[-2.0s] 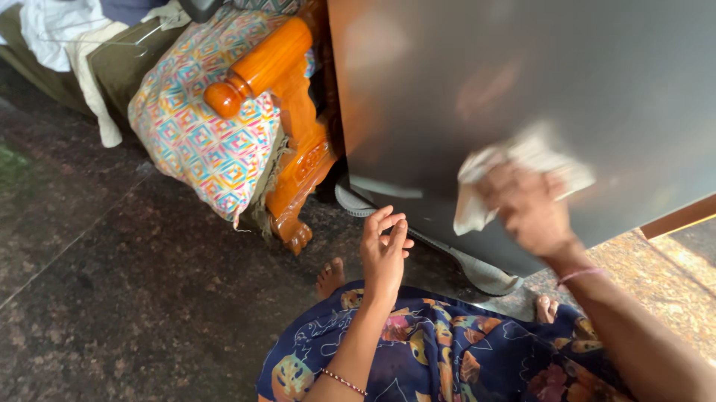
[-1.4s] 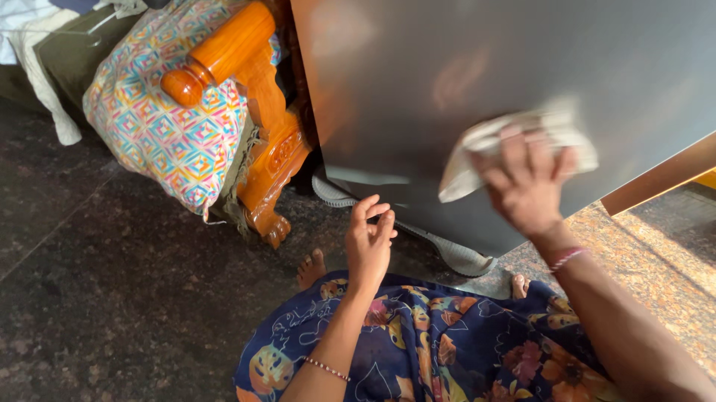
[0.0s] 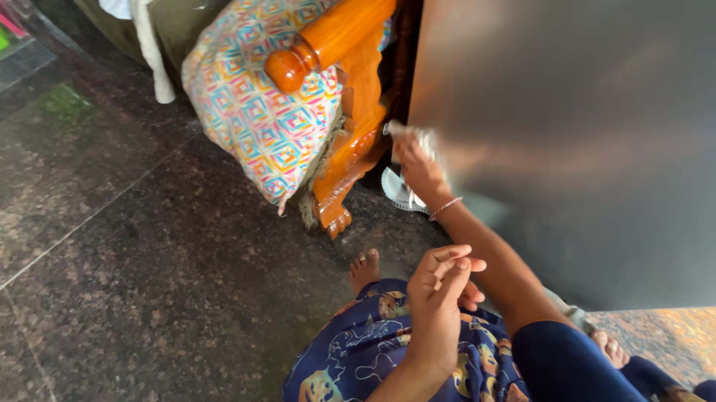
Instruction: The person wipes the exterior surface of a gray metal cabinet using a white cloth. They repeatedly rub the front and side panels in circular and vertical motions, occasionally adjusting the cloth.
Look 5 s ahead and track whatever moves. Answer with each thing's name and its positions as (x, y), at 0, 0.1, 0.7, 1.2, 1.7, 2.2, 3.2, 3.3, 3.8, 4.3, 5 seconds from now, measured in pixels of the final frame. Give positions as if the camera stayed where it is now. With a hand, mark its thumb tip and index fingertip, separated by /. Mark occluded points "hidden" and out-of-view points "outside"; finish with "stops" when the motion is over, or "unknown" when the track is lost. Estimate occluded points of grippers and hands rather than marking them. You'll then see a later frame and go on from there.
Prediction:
white cloth: (418, 151) (420, 184) (554, 163) (567, 220) (658, 210) outside (576, 292) (557, 298) outside (595, 275) outside
left hand: (464, 263)/(468, 253) (459, 263)/(466, 256) (462, 243)/(468, 240) (472, 250)/(476, 247) (475, 249)/(478, 246) (472, 248)/(474, 244) (633, 259)/(637, 257) (629, 257)/(631, 255) (672, 246)/(659, 200) (675, 244)/(654, 193) (685, 247)/(669, 191)
right hand: (413, 172)/(406, 152) (418, 196)/(409, 177) (537, 210)/(514, 180) (565, 264)/(539, 237) (647, 247)/(624, 228) (688, 278)/(691, 255) (579, 310)/(550, 292) (574, 316)/(559, 307) outside (610, 263)/(580, 271) (709, 233)/outside

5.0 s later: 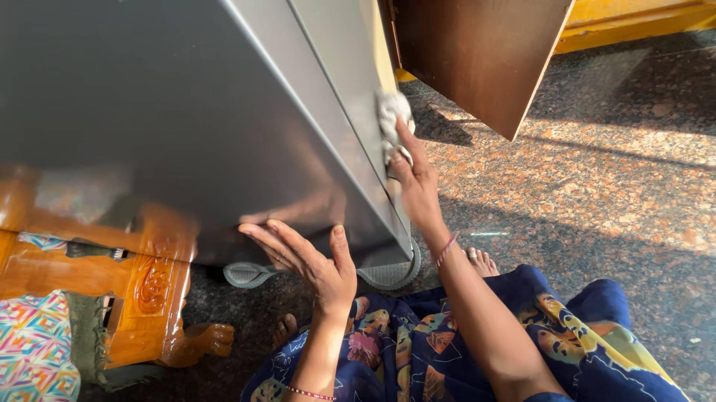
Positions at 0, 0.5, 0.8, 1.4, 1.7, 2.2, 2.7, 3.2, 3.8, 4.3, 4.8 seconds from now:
white cloth: (394, 123) (398, 122) (402, 131) (398, 111) (393, 69) (410, 217) (401, 157) (407, 225) (406, 196) (409, 221) (398, 191)
left hand: (338, 230)/(268, 222) (344, 236)/(276, 225) (343, 234)/(273, 222) (347, 234)/(279, 218) (350, 232)/(281, 215) (360, 227)/(282, 219) (355, 222)/(280, 214) (349, 228)/(278, 218) (349, 224)/(281, 214) (350, 224)/(282, 215) (330, 230)/(300, 205)
right hand: (395, 167)/(401, 138) (404, 159)/(403, 132) (400, 144)/(397, 121) (400, 134)/(390, 115) (391, 120)/(381, 85) (408, 208)/(408, 200) (409, 184)/(411, 164) (404, 225)/(409, 225) (405, 211)/(413, 195) (402, 224)/(408, 221) (369, 215)/(401, 193)

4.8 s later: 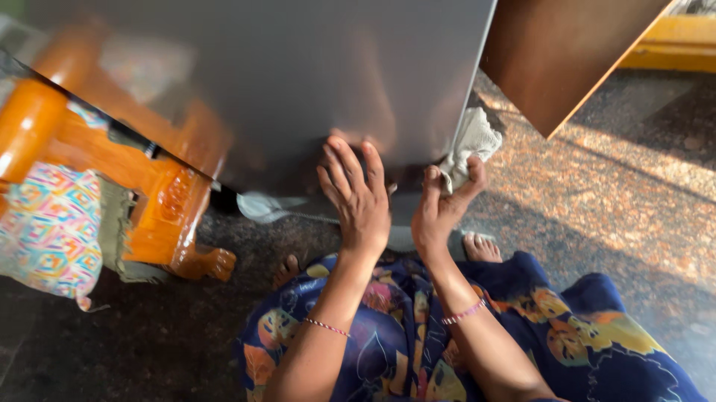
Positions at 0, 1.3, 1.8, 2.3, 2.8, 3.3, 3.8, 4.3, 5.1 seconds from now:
white cloth: (470, 145) (382, 185) (420, 194) (400, 184) (395, 208) (381, 235) (410, 246) (441, 257) (413, 213)
left hand: (380, 178)/(365, 142) (316, 179)/(289, 153) (330, 181)/(305, 160) (345, 180)/(348, 169) (375, 213)/(383, 192) (352, 205)/(358, 197) (345, 195)/(354, 195) (396, 250)/(390, 209) (367, 206)/(374, 211)
right hand: (434, 164)/(471, 149) (403, 213)/(381, 210) (440, 208)/(423, 213) (420, 212)/(411, 182) (412, 209)/(420, 168) (404, 247)/(404, 209) (429, 227)/(422, 213) (424, 217)/(420, 214) (435, 199)/(415, 202)

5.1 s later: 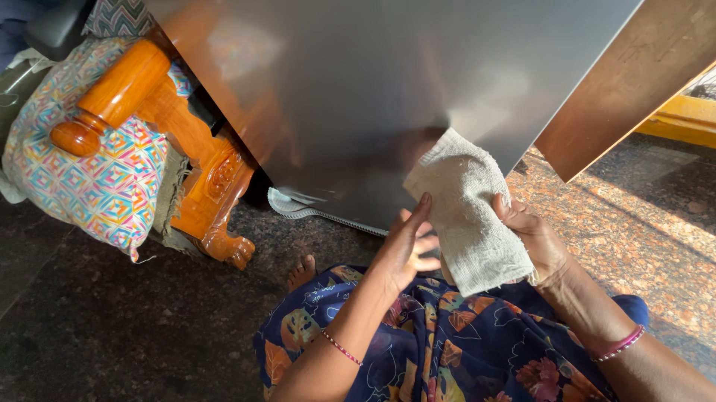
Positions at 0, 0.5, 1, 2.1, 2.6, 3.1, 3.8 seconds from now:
white cloth: (470, 212) (453, 225) (467, 232) (345, 116) (431, 130) (499, 135) (491, 130)
left hand: (426, 201)/(422, 211) (443, 223)/(429, 183) (445, 230)/(445, 197) (377, 152)/(350, 125) (449, 170)/(444, 140) (477, 171)/(515, 146) (460, 168)/(508, 142)
right hand: (496, 201)/(472, 204) (477, 219)/(463, 196) (500, 219)/(497, 224) (502, 190)/(549, 143) (506, 185)/(533, 135) (513, 181)/(518, 144) (512, 187)/(522, 155)

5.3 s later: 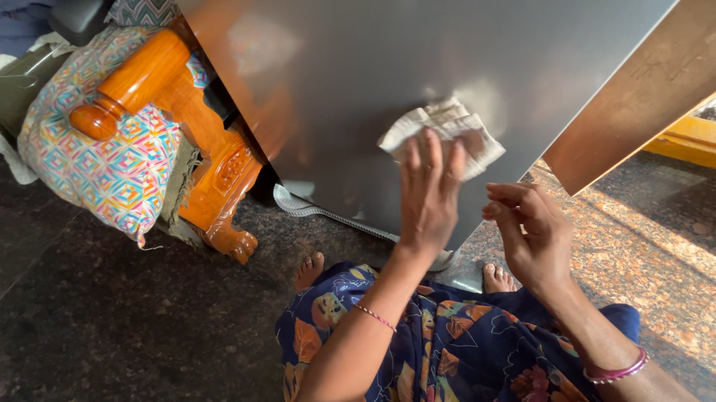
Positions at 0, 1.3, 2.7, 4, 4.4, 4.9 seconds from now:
white cloth: (442, 136) (517, 162) (527, 163) (467, 232) (477, 208) (531, 194)
left hand: (455, 178)/(458, 146) (431, 309)/(433, 306) (419, 350)/(412, 336) (350, 200)/(356, 195) (331, 197)/(336, 194) (382, 187)/(381, 178)
right hand: (492, 205)/(491, 193) (500, 192)/(506, 152) (511, 191)/(514, 158) (465, 250)/(443, 240) (487, 235)/(468, 220) (513, 206)/(530, 187)

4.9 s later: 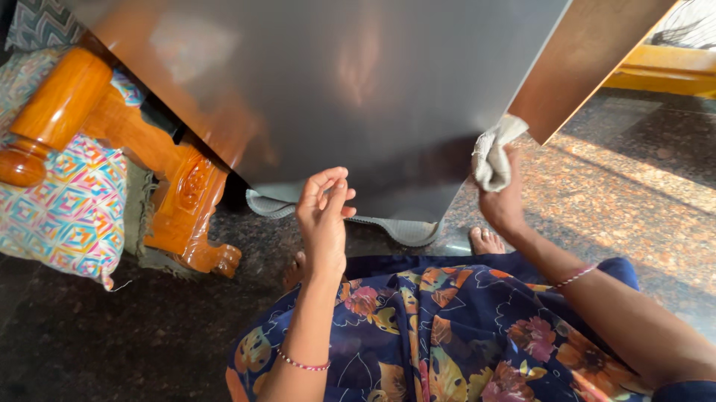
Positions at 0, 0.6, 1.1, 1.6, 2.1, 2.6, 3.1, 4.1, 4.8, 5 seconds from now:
white cloth: (494, 154) (486, 160) (467, 187) outside (451, 148) (457, 129) (490, 18) (469, 127) (451, 181) (460, 170)
left hand: (342, 180)/(340, 170) (394, 160)/(352, 123) (408, 158)/(386, 126) (442, 138)/(413, 91) (445, 131)/(400, 94) (448, 137)/(403, 99) (461, 144)/(418, 96) (447, 148)/(414, 102) (446, 145)/(418, 101) (442, 147)/(420, 99)
right hand: (479, 169)/(492, 147) (467, 173)/(473, 166) (464, 182)/(468, 189) (507, 47)/(517, 18) (445, 155)/(440, 157) (451, 151)/(455, 134) (481, 76)/(494, 31) (465, 149)/(467, 136) (445, 190)/(449, 184) (445, 183)/(452, 174)

